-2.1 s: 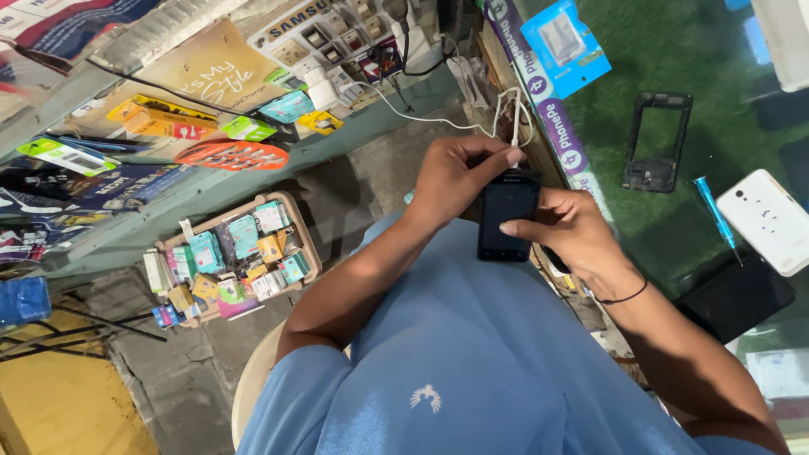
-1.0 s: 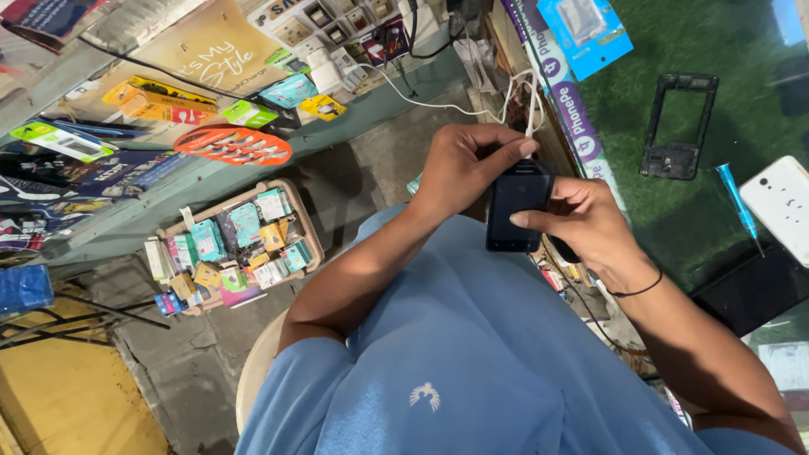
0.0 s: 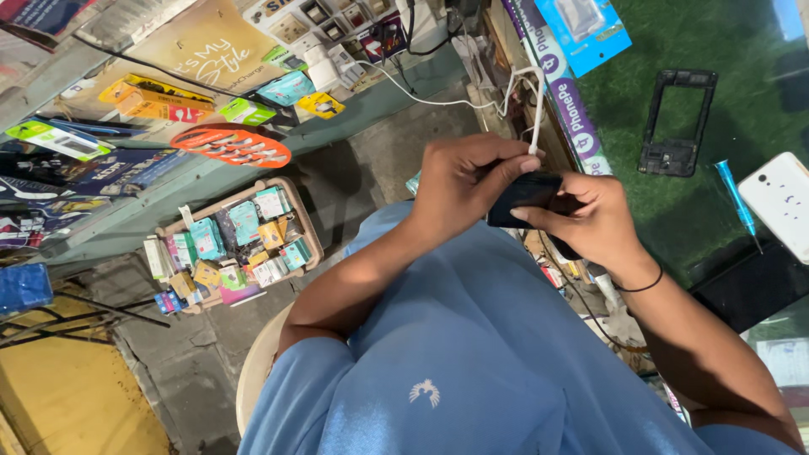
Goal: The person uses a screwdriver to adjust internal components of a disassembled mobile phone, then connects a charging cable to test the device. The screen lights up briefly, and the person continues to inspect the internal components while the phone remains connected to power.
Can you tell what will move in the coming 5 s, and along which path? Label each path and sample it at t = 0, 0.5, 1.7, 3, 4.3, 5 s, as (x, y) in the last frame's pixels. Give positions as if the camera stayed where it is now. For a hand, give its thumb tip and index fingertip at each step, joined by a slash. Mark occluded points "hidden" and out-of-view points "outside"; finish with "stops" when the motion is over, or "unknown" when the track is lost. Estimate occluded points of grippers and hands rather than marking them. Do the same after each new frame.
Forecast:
black smartphone with open back: (526, 198) (533, 196) (557, 242) (599, 223) (699, 294) (582, 275)
white charging cable: (516, 73) (512, 79) (511, 109) (475, 99) (492, 123) (454, 114)
left hand: (527, 160)/(528, 151) (526, 170)/(531, 159) (529, 234)/(542, 224) (492, 207)/(505, 208) (511, 228)/(522, 225) (493, 237)/(505, 238)
right hand: (525, 216)/(548, 215) (526, 212)/(532, 194) (531, 227)/(552, 212) (630, 222)/(624, 197) (763, 307)/(729, 245) (621, 272)/(620, 257)

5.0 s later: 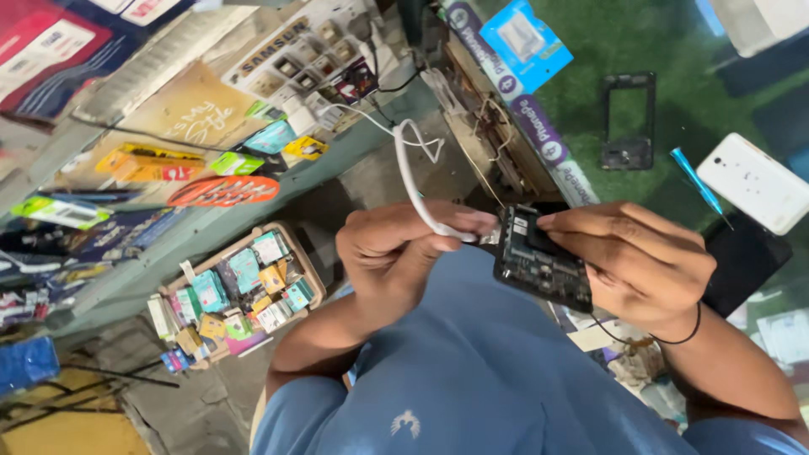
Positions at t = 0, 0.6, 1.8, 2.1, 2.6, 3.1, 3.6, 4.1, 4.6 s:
black smartphone with open back: (546, 259) (552, 269) (542, 252) (518, 238) (498, 221) (487, 212) (493, 214) stops
white charging cable: (401, 128) (421, 140) (430, 127) (432, 121) (438, 105) (448, 105) (457, 111) stops
left hand: (454, 233)/(465, 232) (499, 254)/(513, 252) (494, 240)/(504, 221) (495, 215)/(499, 200) (483, 172)/(486, 161) (477, 154)/(479, 152) (485, 157)/(485, 153) stops
right hand: (579, 250)/(577, 238) (529, 254)/(552, 226) (529, 250)/(546, 226) (522, 249)/(528, 230) (508, 233)/(512, 222) (493, 222)/(494, 210) stops

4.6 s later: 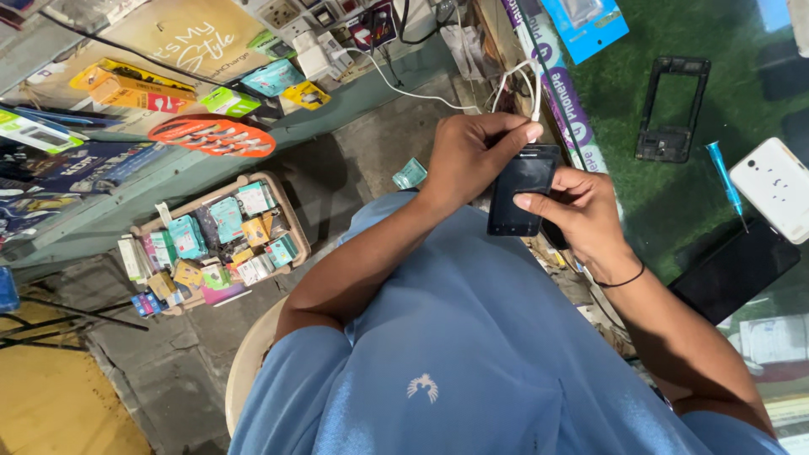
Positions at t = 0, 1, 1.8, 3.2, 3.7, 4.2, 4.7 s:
black smartphone with open back: (522, 190) (522, 188) (524, 187) (529, 260) (535, 261) (532, 255) (533, 251)
white charging cable: (507, 75) (514, 71) (516, 69) (459, 176) (458, 193) (447, 192) (446, 191)
left hand: (531, 129)/(529, 125) (533, 135)/(531, 131) (534, 137)/(534, 131) (505, 233)/(540, 231) (524, 264)/(545, 258) (510, 272)/(533, 263) (502, 266)/(534, 263)
right hand: (522, 202)/(523, 187) (521, 201)/(524, 186) (522, 200)/(525, 182) (548, 241)/(557, 230) (548, 255)/(558, 240) (557, 292)/(563, 207) (533, 344)/(563, 202)

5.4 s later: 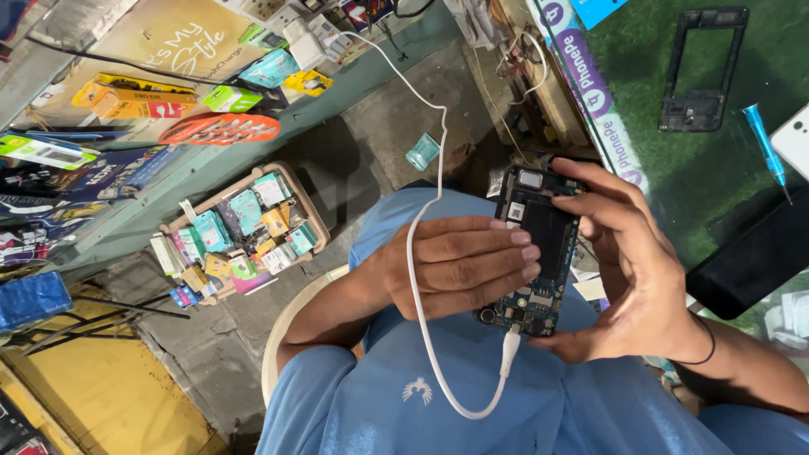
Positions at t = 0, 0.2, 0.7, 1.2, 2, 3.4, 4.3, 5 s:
left hand: (501, 270)/(533, 265) (501, 271)/(534, 265) (497, 272)/(532, 262) (500, 273)/(531, 258) (496, 270)/(530, 256) (501, 267)/(528, 257) (501, 267)/(527, 256) (503, 263)/(528, 249)
right hand: (533, 342)/(562, 199) (531, 343)/(559, 200) (529, 344)/(564, 199) (531, 345)/(568, 200) (529, 349)/(568, 200) (553, 269)/(568, 214) stops

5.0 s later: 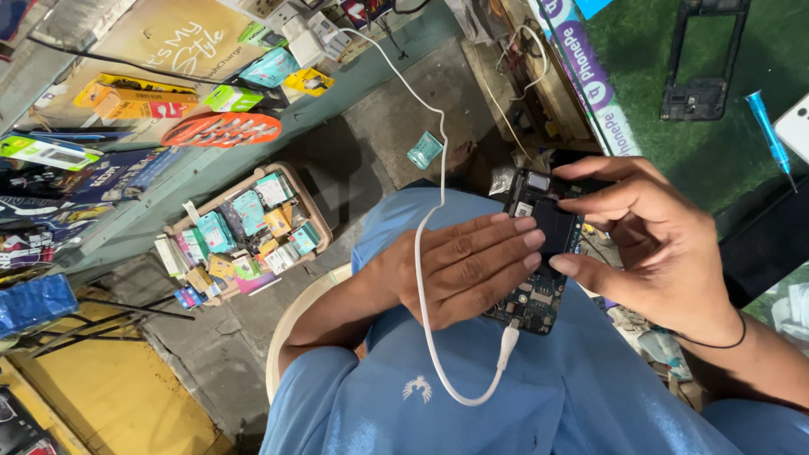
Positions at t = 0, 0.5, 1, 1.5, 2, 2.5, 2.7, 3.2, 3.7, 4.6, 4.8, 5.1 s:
black smartphone with open back: (538, 250) (529, 240) (527, 220) (504, 194) (514, 162) (523, 148) (523, 150) (519, 152) (518, 149) (522, 154) (516, 160) (515, 160)
white charging cable: (442, 200) (438, 200) (443, 190) (484, 114) (536, 62) (558, 46) (560, 45) (559, 52) (560, 41) (564, 50) (559, 57) (558, 58)
left hand: (510, 263)/(535, 250) (498, 260)/(520, 233) (499, 235)/(518, 209) (480, 201)/(502, 178) (491, 179)/(507, 134) (478, 168)/(467, 116) (475, 162)/(466, 118) (493, 171)/(486, 126) (497, 164)/(493, 120) (517, 177)/(524, 132) (504, 177)/(512, 148) (502, 179)/(502, 160)
right hand: (561, 264)/(570, 212) (548, 310)/(557, 201) (538, 303)/(547, 177) (541, 204)/(512, 171) (565, 156)/(502, 155) (590, 135)/(504, 153) (588, 136)/(502, 154) (586, 141)/(510, 147) (586, 136)/(511, 139) (570, 147)/(505, 148) (565, 154)/(498, 155) (562, 154)/(496, 159)

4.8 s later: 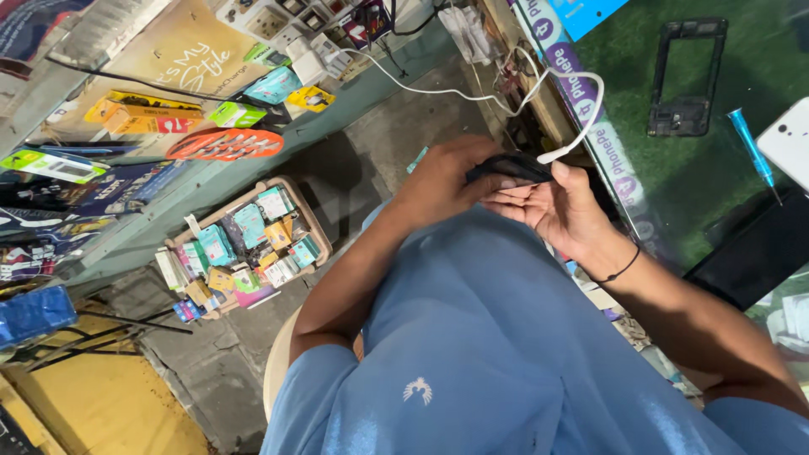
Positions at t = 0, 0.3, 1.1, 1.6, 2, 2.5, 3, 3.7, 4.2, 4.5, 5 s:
black smartphone with open back: (511, 169) (510, 170) (489, 165) (492, 173) (495, 175) (496, 175) (500, 174) (501, 175) (498, 179) (492, 178) (496, 184)
white charging cable: (550, 71) (549, 71) (521, 44) (534, 59) (539, 61) (537, 55) (526, 52) (528, 53) (535, 53) stops
left hand: (500, 186)/(507, 157) (497, 187)/(497, 169) (495, 172)/(502, 158) (498, 178)/(504, 173) (501, 179)/(510, 173) (502, 183)/(508, 174) (503, 187)/(510, 173) (505, 188)/(509, 177) (504, 189)/(500, 186) (499, 187)/(491, 185) (505, 193)/(507, 182)
right hand: (558, 162)/(494, 165) (555, 163)/(492, 168) (538, 167)/(527, 163) (530, 179)/(524, 172) (530, 181)/(524, 175) (533, 179)/(526, 171) (534, 176)/(527, 168) (534, 175)/(528, 166) (534, 176)/(527, 169) (531, 175)/(523, 170) (538, 184)/(532, 176)

